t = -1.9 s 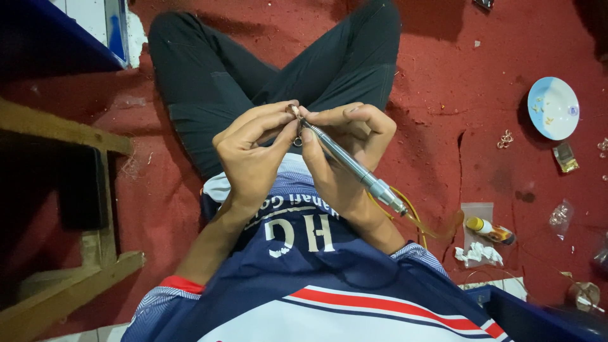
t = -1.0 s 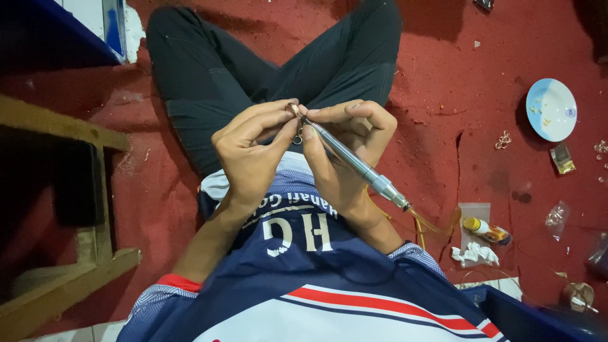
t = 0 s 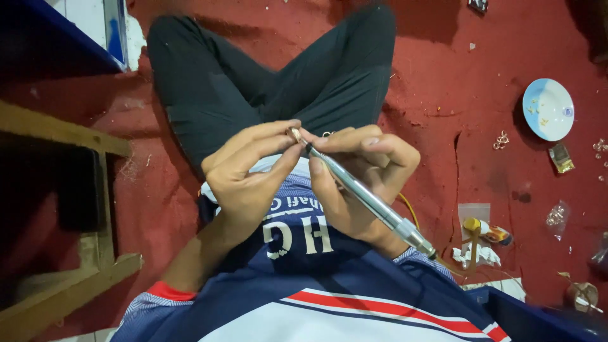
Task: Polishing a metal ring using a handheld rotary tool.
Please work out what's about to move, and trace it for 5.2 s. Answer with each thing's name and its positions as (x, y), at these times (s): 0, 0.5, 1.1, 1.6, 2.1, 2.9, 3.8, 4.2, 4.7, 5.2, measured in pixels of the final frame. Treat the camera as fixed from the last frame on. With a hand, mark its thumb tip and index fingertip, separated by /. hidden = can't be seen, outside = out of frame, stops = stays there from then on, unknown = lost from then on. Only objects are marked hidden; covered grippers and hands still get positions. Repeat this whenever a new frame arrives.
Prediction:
shiny metal ring: (296, 135) (302, 149) (304, 169) (305, 166) (292, 168) (304, 159) (315, 160) stops
silver rotary tool handpiece: (370, 199) (381, 216) (396, 239) (402, 239) (424, 191) (430, 199) (426, 236) (423, 238) (421, 235) (421, 242)
left hand: (304, 141)/(298, 136) (311, 149)/(304, 154) (317, 170)/(309, 176) (325, 164)/(304, 157) (318, 166)/(296, 160) (321, 169)/(320, 155) (321, 164)/(322, 160) (322, 167)/(325, 166) (322, 168)/(324, 167) (320, 164)/(322, 159)
right hand: (312, 161)/(364, 150) (316, 172)/(364, 154) (326, 193)/(381, 177) (328, 193)/(395, 178) (371, 172)/(425, 144) (361, 177)/(440, 160) (336, 190)/(413, 207) (340, 191)/(409, 209) stops

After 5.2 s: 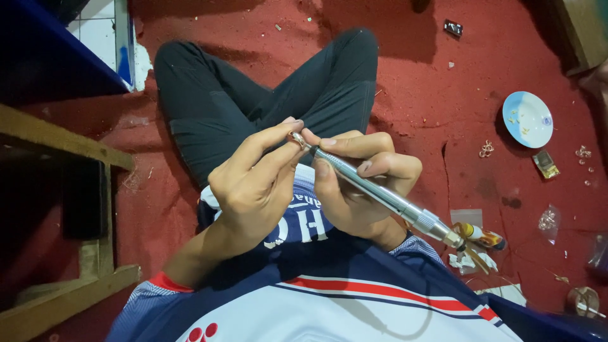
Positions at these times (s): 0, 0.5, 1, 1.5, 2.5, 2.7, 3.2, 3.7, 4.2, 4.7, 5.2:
silver rotary tool handpiece: (384, 197) (383, 199) (384, 199) (382, 201) (380, 199) (379, 199) (374, 203) stops
left hand: (301, 143)/(301, 136) (298, 140)/(301, 138) (289, 137)/(303, 135) (300, 143)/(302, 138) (305, 145)/(303, 141) (305, 144)/(302, 141) (305, 140)/(302, 138) (296, 138)/(299, 138) (288, 137)/(297, 136) stops
right hand: (320, 163)/(369, 169) (316, 168)/(364, 171) (317, 164)/(364, 170) (316, 165)/(365, 173) (317, 166)/(360, 171) (316, 165)/(358, 171) (313, 168)/(356, 173) (310, 175)/(354, 175) (311, 169)/(354, 173) stops

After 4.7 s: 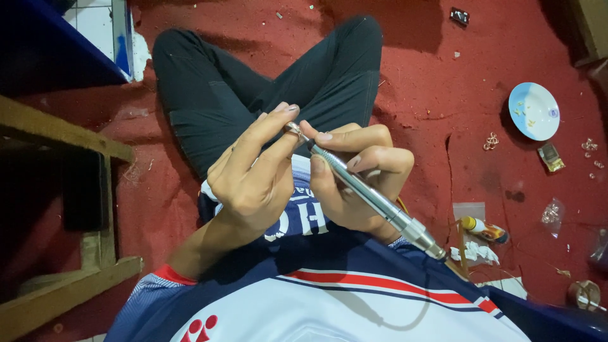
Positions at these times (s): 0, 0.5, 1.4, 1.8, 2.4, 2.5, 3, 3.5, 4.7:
silver rotary tool handpiece: (373, 199) (373, 198) (371, 201) (371, 197) (368, 203) (367, 201) (381, 191) (408, 109) (388, 181)
left hand: (291, 127)/(300, 125) (288, 128)/(298, 126) (286, 126)/(300, 127) (284, 125)/(298, 125) (293, 131)/(298, 129) (292, 127)/(298, 128) (307, 135)/(305, 136) (306, 144)/(300, 121) (299, 134)/(303, 142)
right hand: (316, 161)/(358, 165) (317, 162)/(357, 164) (315, 163)/(356, 167) (315, 160)/(357, 165) (313, 164)/(354, 166) (312, 162)/(353, 165) (329, 150)/(376, 156) (377, 100)/(402, 89) (313, 154)/(374, 152)

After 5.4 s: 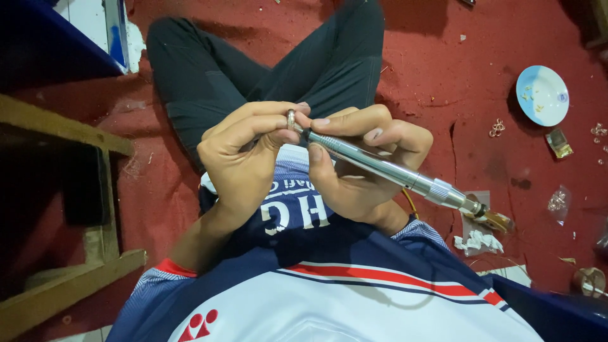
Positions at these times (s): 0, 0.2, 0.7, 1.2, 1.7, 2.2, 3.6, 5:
silver rotary tool handpiece: (390, 171) (390, 171) (391, 171) (388, 170) (387, 171) (387, 174) (389, 187) (386, 195)
left hand: (297, 124)/(302, 130) (298, 125)/(301, 131) (298, 125)/(301, 131) (295, 122)/(299, 133) (296, 121)/(300, 131) (297, 120)/(303, 131) (290, 119)/(299, 121) (276, 127)/(300, 123)
right hand: (311, 145)/(374, 141) (310, 145)/(372, 141) (312, 143)/(373, 142) (310, 141)/(370, 140) (309, 138)/(369, 138) (311, 141)/(368, 140) (317, 152)/(373, 150) (316, 158)/(371, 155)

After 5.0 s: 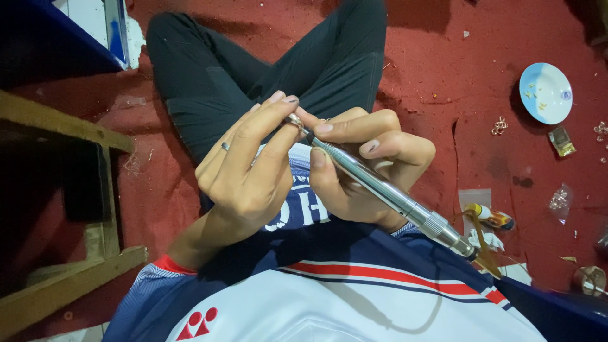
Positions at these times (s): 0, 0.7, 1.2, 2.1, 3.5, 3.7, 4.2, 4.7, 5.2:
left hand: (275, 123)/(300, 119) (300, 119)/(300, 119) (302, 124)/(301, 119) stops

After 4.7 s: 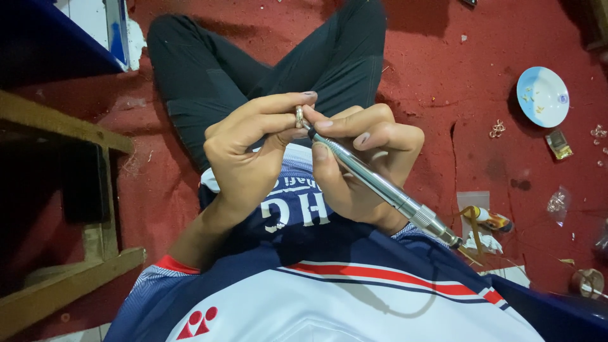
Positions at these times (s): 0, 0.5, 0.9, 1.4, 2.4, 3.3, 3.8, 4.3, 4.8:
silver rotary tool handpiece: (382, 187) (381, 185) (381, 185) (380, 183) (397, 160) (393, 163) stops
left hand: (304, 117)/(305, 123) (306, 121)/(307, 126) (304, 119)/(304, 126) (304, 119)/(305, 126) (311, 120)/(309, 113) stops
right hand: (317, 147)/(366, 143) (317, 143)/(364, 142) (319, 143)/(365, 142) (318, 144)/(365, 141) (317, 132)/(380, 130) (314, 128)/(376, 128) (313, 132)/(375, 128) stops

